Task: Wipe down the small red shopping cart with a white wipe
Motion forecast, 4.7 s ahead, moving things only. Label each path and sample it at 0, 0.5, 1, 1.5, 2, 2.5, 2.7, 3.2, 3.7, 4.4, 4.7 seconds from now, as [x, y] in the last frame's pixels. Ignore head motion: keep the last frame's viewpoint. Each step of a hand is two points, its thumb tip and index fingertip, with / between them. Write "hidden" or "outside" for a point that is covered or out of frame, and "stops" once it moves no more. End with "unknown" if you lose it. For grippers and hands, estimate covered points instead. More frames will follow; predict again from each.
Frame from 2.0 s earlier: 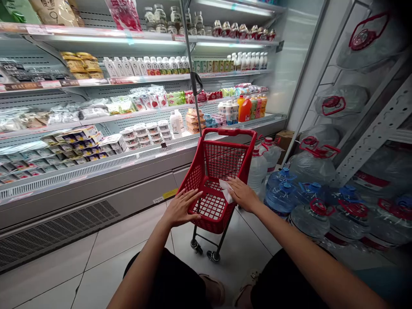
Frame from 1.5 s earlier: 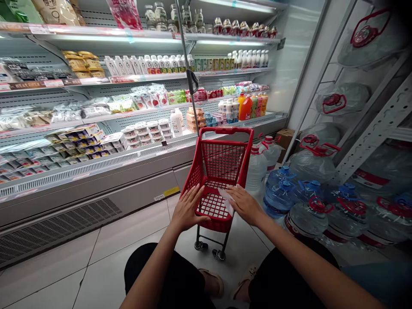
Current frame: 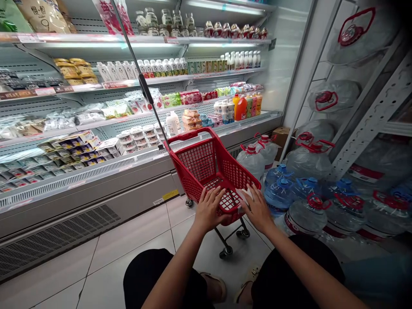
small red shopping cart: [212, 176] [212, 179] [214, 180] [222, 183] [225, 182] [228, 183] [229, 183] [233, 182] [222, 184] [224, 184] [219, 182]
white wipe: [243, 197] [246, 198] [237, 187] [245, 184] [232, 181] [231, 186] [231, 187] [247, 189] [263, 191] [217, 187] [217, 183]
left hand: [230, 215]/[226, 189] [227, 209]/[224, 185] [232, 208]/[226, 184] [202, 190]/[202, 173] [208, 189]/[209, 171] [213, 189]/[213, 171] [214, 189]/[213, 171] [220, 191]/[217, 171] [204, 186]/[202, 173] [191, 184]/[188, 172] [178, 177]/[176, 166]
right hand: [241, 202]/[239, 189] [249, 205]/[244, 191] [239, 196]/[235, 184] [248, 190]/[244, 180] [233, 187]/[231, 178] [209, 190]/[204, 177] [234, 192]/[231, 179] [202, 191]/[198, 178] [266, 192]/[264, 186] [218, 188]/[216, 188] [219, 184]/[216, 185]

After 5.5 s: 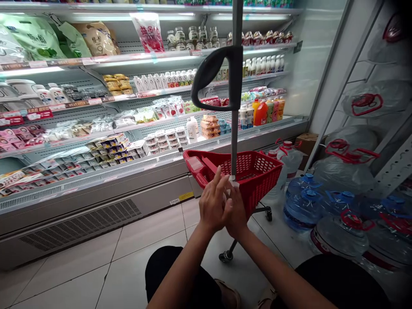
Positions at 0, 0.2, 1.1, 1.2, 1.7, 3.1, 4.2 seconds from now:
small red shopping cart: [237, 176] [233, 175] [234, 181] [235, 180] [236, 179] [245, 180] [242, 183]
white wipe: [232, 184] [226, 182] [250, 196] [258, 193] hidden [236, 182] [258, 177]
left hand: [226, 194]/[225, 173] [215, 178]/[216, 162] [201, 168]/[205, 163] [206, 172]/[206, 164] [220, 183]/[219, 166] [219, 172]/[226, 159] [255, 192]/[259, 177]
right hand: [221, 201]/[220, 183] [228, 191]/[223, 175] [255, 187]/[254, 200] [265, 183]/[259, 194] [246, 176]/[244, 166] [224, 191]/[219, 178] [259, 186]/[258, 176]

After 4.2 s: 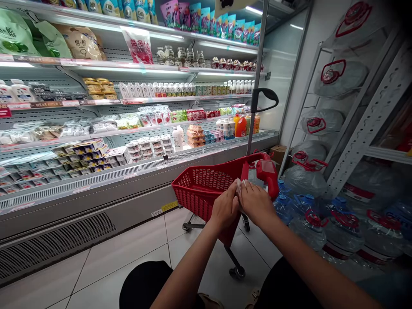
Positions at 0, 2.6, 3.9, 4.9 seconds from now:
small red shopping cart: [225, 191] [233, 198] [233, 191] [225, 182]
white wipe: [239, 185] hidden hidden [213, 208]
left hand: [236, 199]/[240, 184] [232, 209]/[234, 200] [234, 214]/[230, 190] [209, 217]/[206, 195]

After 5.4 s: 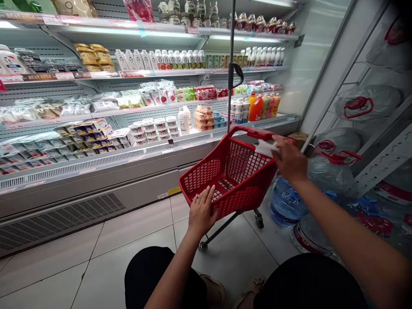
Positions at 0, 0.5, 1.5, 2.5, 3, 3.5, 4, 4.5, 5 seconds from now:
white wipe: [265, 149] [228, 194] [222, 201] [236, 208] [265, 187] [254, 203] [274, 195] [249, 190] [248, 181]
left hand: [215, 208]/[214, 187] [219, 210]/[216, 187] [220, 211]/[213, 188] [227, 214]/[232, 196] [237, 203]/[238, 200] [249, 227]/[253, 199] [227, 199]/[234, 178] [226, 195]/[229, 174] [227, 189]/[229, 170]
right hand: [273, 152]/[272, 141] [237, 197]/[225, 186] [229, 207]/[217, 195] [241, 216]/[233, 200] [271, 194]/[266, 181] [251, 214]/[250, 197] [275, 204]/[274, 189] [254, 200]/[247, 184] [250, 189]/[246, 176]

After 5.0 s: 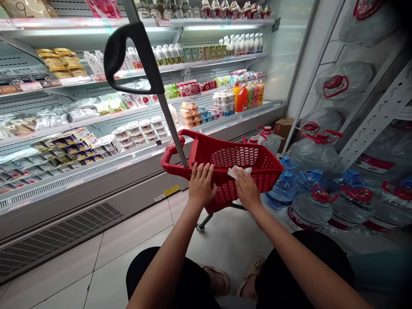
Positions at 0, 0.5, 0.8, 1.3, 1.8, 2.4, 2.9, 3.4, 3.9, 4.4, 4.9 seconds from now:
small red shopping cart: [222, 172] [223, 174] [223, 173] [221, 174] [221, 172] [215, 170] [211, 172] [212, 170] stops
white wipe: [234, 173] [251, 170] [236, 172] [258, 173] [222, 173] [256, 180] [245, 198] [234, 201] [253, 186] [234, 205] [235, 204]
left hand: [215, 183]/[215, 165] [210, 187]/[212, 162] [212, 189]/[213, 163] [207, 190]/[211, 171] [209, 187]/[210, 171] [212, 181]/[208, 166] [215, 186]/[203, 174] [225, 192]/[214, 179] [225, 199]/[218, 182] [226, 202]/[220, 184] [239, 205]/[230, 183]
right hand: [237, 181]/[233, 168] [252, 177]/[246, 166] [238, 181]/[233, 168] [258, 182]/[254, 171] [224, 182]/[218, 170] [257, 189]/[254, 186] [253, 208]/[242, 196] [236, 215]/[228, 200] [257, 194]/[249, 184] [242, 212]/[231, 200] [237, 217]/[232, 201]

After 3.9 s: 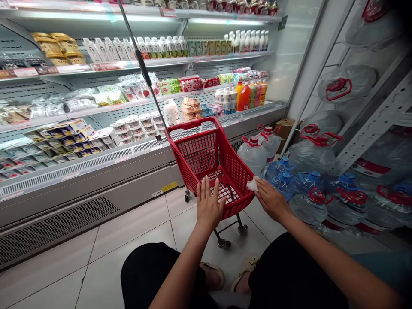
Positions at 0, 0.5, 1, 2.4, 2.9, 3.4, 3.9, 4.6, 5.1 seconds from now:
small red shopping cart: [212, 167] [213, 168] [215, 166] [222, 168] [222, 169] [221, 169] [220, 170] [223, 168] [219, 170]
white wipe: [252, 185] [233, 202] [234, 201] [273, 179] [246, 172] [243, 166] [202, 167] [236, 161] [201, 168]
left hand: [224, 196]/[218, 179] [225, 199]/[220, 181] [238, 203]/[230, 180] [227, 180]/[221, 164] [215, 184]/[217, 166] [195, 174]/[186, 152] [195, 178]/[191, 154] [199, 173]/[195, 148] [208, 179]/[198, 157]
right hand: [256, 193]/[249, 182] [241, 209]/[230, 198] [236, 214]/[231, 199] [271, 185]/[267, 174] [245, 180]/[243, 167] [241, 173]/[240, 163] [205, 176]/[200, 162] [234, 168]/[231, 160] [200, 179]/[194, 169]

